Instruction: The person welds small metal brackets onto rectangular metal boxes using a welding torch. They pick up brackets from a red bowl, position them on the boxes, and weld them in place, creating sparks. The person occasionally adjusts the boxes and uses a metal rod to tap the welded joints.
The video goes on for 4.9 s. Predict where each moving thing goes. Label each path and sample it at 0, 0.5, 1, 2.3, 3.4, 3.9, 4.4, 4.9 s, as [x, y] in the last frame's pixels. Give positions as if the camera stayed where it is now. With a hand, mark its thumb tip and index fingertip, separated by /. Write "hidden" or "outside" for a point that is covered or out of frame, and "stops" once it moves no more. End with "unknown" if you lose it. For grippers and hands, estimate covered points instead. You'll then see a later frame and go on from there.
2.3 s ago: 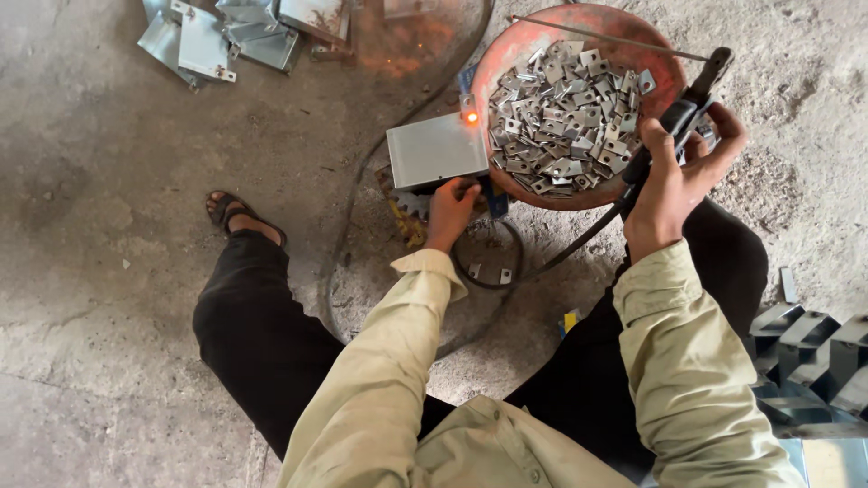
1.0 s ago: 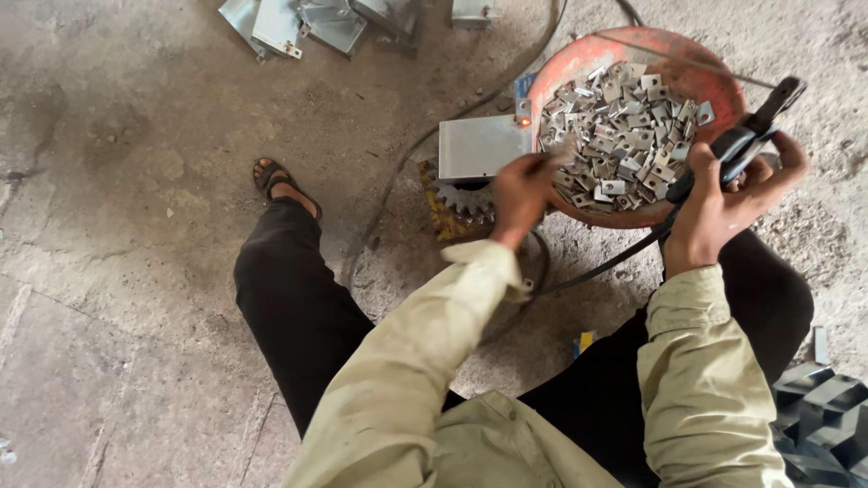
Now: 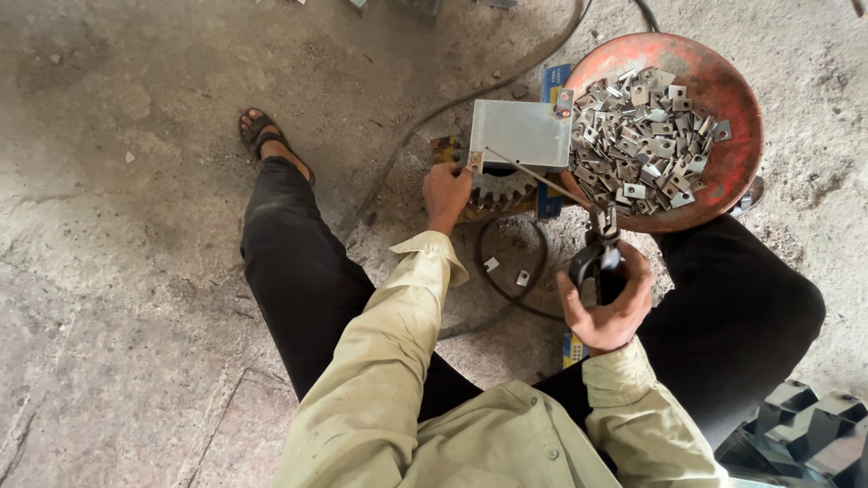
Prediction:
black welding electrode holder with rod: [605, 258] [602, 261] [631, 253] [608, 256] [598, 257] [595, 255] [574, 260] [567, 257]
right hand: [566, 274]/[626, 244] [563, 277]/[622, 246] [589, 266]/[655, 239] [570, 274]/[627, 244] [561, 278]/[615, 246] [558, 276]/[612, 244] [544, 279]/[549, 274] [544, 279]/[581, 251]

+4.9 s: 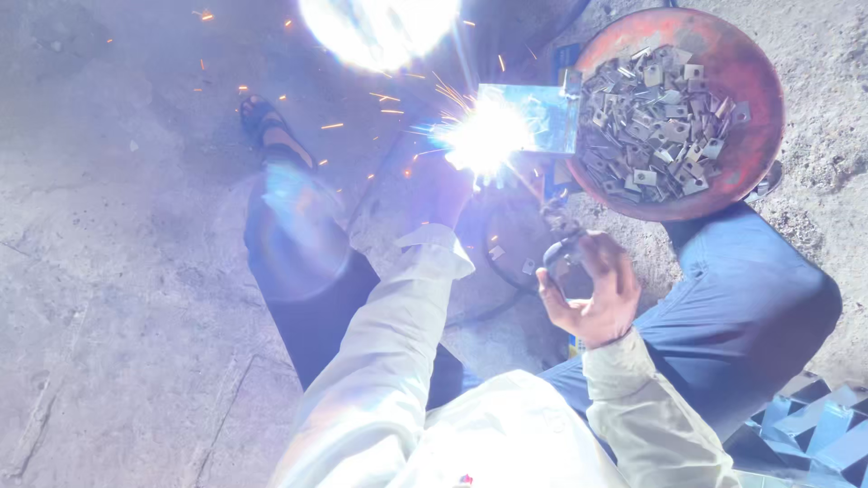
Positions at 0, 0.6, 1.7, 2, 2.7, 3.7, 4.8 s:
black welding electrode holder with rod: [570, 249] [663, 237] [678, 240] [626, 243] [592, 239] [594, 228] [697, 226]
rectangular silver metal box: [528, 119] [526, 122] [480, 130] [461, 130] [463, 132] [462, 125] [451, 127]
left hand: [470, 160]/[462, 153] [485, 88]/[470, 68] [460, 158]/[461, 155] [455, 159]/[453, 166] [457, 164]/[457, 162] [459, 167]/[459, 163] [457, 156]/[455, 147]
right hand: [547, 272]/[583, 244] [613, 252]/[696, 229] [629, 250]/[677, 240] [592, 266]/[649, 223] [569, 264]/[615, 219] [571, 258]/[620, 211] [644, 239]/[722, 218]

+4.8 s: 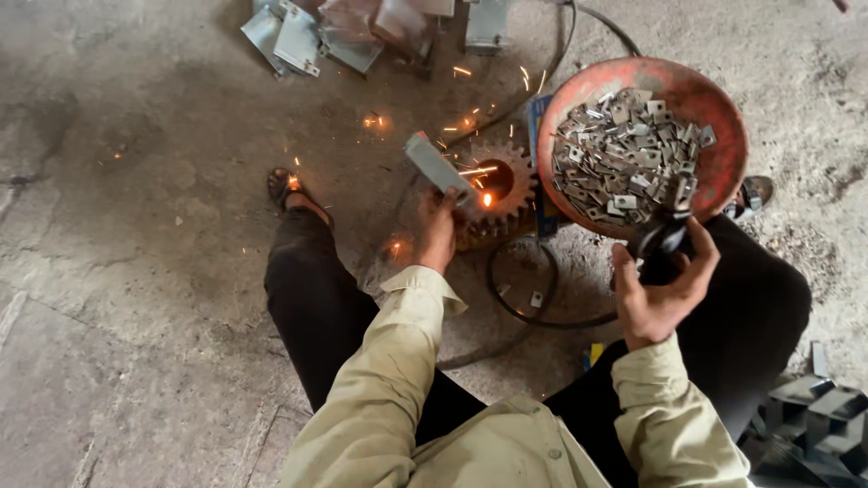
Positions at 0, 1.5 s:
black welding electrode holder with rod: [665, 230] [563, 215]
left hand: [451, 192]/[448, 185] [552, 259]/[546, 243]
right hand: [618, 247]/[687, 221] [793, 446]/[827, 450]

